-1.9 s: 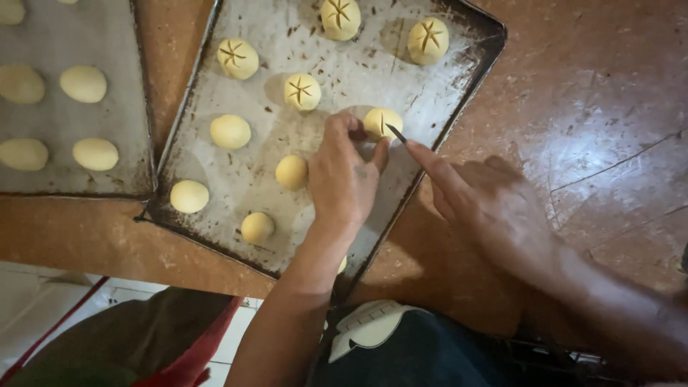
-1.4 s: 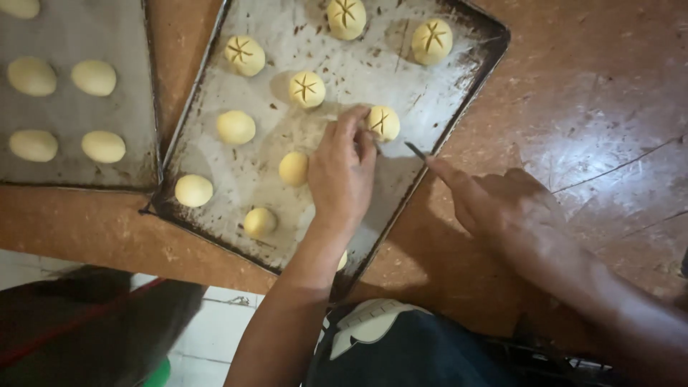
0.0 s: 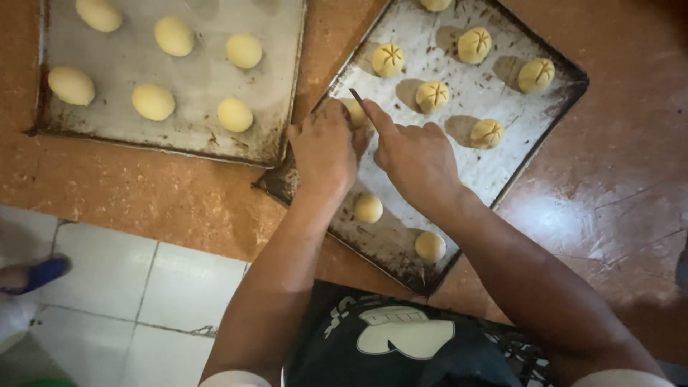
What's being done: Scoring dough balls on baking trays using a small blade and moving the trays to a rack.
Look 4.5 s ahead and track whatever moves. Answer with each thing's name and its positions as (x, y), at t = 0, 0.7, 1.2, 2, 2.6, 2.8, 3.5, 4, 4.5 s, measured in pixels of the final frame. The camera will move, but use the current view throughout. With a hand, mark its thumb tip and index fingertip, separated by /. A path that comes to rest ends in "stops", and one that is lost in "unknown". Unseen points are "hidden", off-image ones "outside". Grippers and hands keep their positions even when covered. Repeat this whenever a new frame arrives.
small metal blade: (358, 99) (364, 101) (370, 93) (414, 155) (436, 172) (411, 155) (404, 147) (484, 209) (486, 225)
left hand: (365, 134)/(344, 121) (358, 115)/(344, 110) (356, 114)/(342, 102) (405, 179)/(386, 169) (402, 171)/(386, 160) (410, 175)/(389, 166) (400, 168)/(386, 159) (445, 224)/(429, 207) (447, 208)/(439, 196)
right hand: (390, 142)/(371, 108) (398, 141)/(374, 110) (395, 124)/(374, 99) (445, 196)/(425, 161) (471, 201)/(445, 174) (444, 189)/(414, 156) (439, 186)/(414, 158) (516, 241)/(494, 211) (514, 258)/(495, 227)

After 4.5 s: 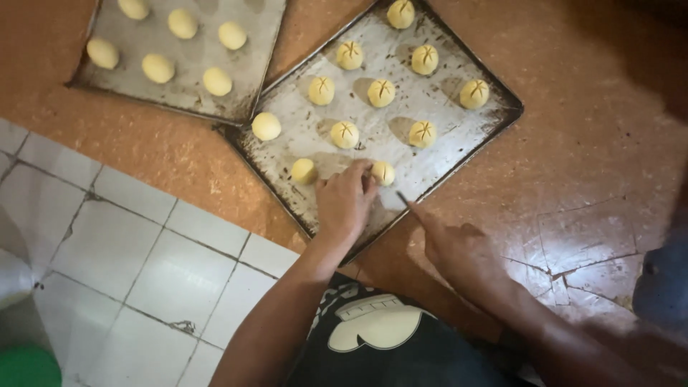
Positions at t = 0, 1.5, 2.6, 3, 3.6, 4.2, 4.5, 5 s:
small metal blade: (405, 201) (321, 174) (246, 114) (274, 130) (271, 122) (298, 175) (305, 180) (290, 163)
left hand: (376, 183)/(369, 171) (273, 160)/(254, 134) (259, 134)/(243, 123) (253, 132)/(247, 115) (266, 131)/(253, 124) (307, 189)/(283, 176) (301, 182)/(287, 176) (303, 182)/(285, 173)
right hand: (427, 236)/(412, 203) (340, 210)/(325, 173) (266, 144)/(250, 114) (304, 159)/(279, 134) (300, 141)/(273, 116) (331, 204)/(309, 177) (341, 213)/(313, 179) (331, 191)/(303, 166)

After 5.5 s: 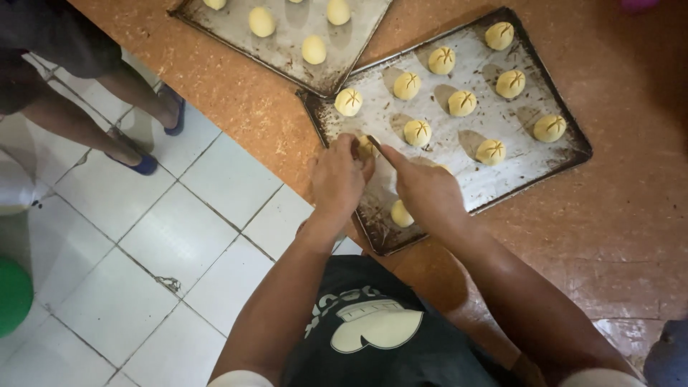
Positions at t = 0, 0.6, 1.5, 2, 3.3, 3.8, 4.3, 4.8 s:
small metal blade: (375, 144) (429, 205) (421, 212) (427, 210) (425, 222) (473, 267) (448, 249) (422, 231)
baking tray of dough balls with burnt specks: (445, 127) (445, 127) (445, 127) (445, 127) (422, 124) (420, 132) (430, 133) (440, 99)
left hand: (374, 160)/(357, 143) (384, 214)/(375, 193) (399, 222)/(387, 198) (391, 211)/(390, 191) (338, 164)/(348, 169) (338, 159)/(354, 151) (328, 166)/(337, 173) (335, 111)/(349, 115)
right hand: (403, 175)/(383, 145) (452, 240)/(441, 211) (446, 247)/(429, 214) (463, 255)/(438, 218) (417, 254)/(433, 231) (462, 275)/(473, 271) (419, 229)/(412, 231) (420, 240)/(422, 233)

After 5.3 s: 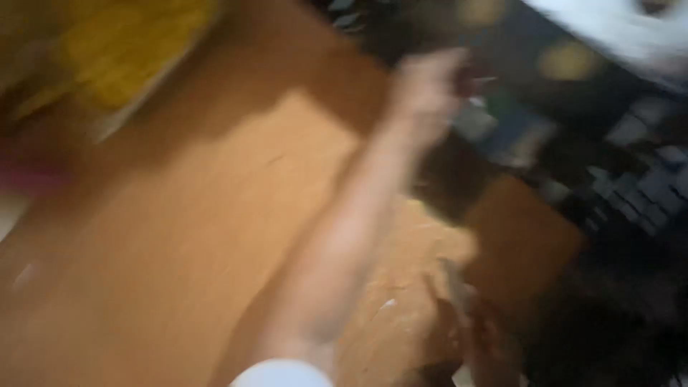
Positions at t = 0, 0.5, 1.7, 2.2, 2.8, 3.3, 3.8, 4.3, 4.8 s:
small metal blade: (456, 285) hidden (520, 252) (573, 266) (618, 284) (612, 370) (568, 212) (541, 158) (544, 175)
grey baking tray of dough balls: (190, 130) (190, 130) (417, 198) (442, 208) (429, 218) (418, 206) stops

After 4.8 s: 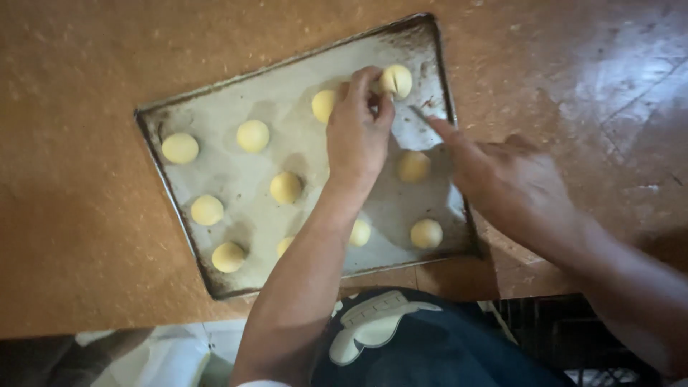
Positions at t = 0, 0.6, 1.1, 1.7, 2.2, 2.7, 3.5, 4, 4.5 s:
small metal blade: (420, 115) (399, 84) (374, 55) (338, 107) (348, 123) (320, 109) (318, 114) (230, 135) (240, 135)
left hand: (387, 96)/(380, 75) (384, 94)/(372, 76) (387, 89)/(369, 77) (329, 131)/(300, 109) (315, 120)/(306, 106) (315, 115)/(302, 107) (310, 126)/(293, 110) (253, 154)/(233, 149) (244, 151)/(220, 134)
right hand: (463, 149)/(433, 110) (455, 121)/(417, 87) (431, 100)/(395, 63) (410, 140)/(359, 107) (405, 151)/(353, 118) (382, 133)/(332, 109) (379, 148)/(331, 112) (293, 163)/(241, 137) (290, 162)/(251, 132)

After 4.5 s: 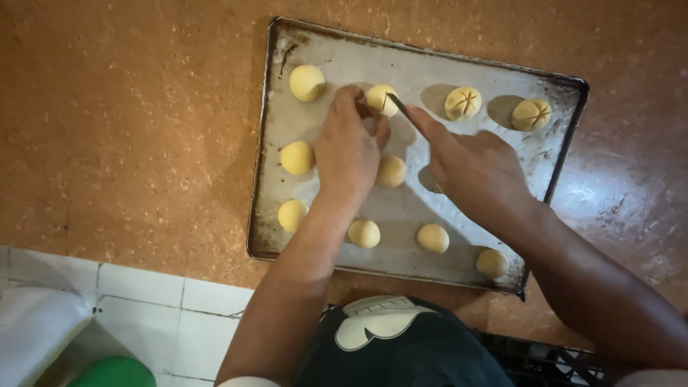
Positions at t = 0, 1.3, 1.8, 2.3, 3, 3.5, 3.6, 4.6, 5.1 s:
small metal blade: (399, 104) (324, 84) (329, 108) (310, 78) (327, 95) (294, 156) (278, 145) (306, 152) (355, 173)
left hand: (378, 120)/(363, 92) (307, 112)/(282, 87) (296, 92)/(284, 68) (295, 84)/(281, 68) (297, 87)/(279, 72) (300, 174)/(275, 160) (300, 168)/(271, 156) (285, 157)/(260, 134) (290, 160)/(263, 146)
right hand: (442, 153)/(412, 106) (373, 131)/(342, 86) (372, 144)/(334, 98) (365, 117)/(320, 75) (371, 133)/(329, 88) (345, 198)/(306, 158) (329, 193)/(292, 151) (356, 200)/(319, 158) (403, 215)/(365, 170)

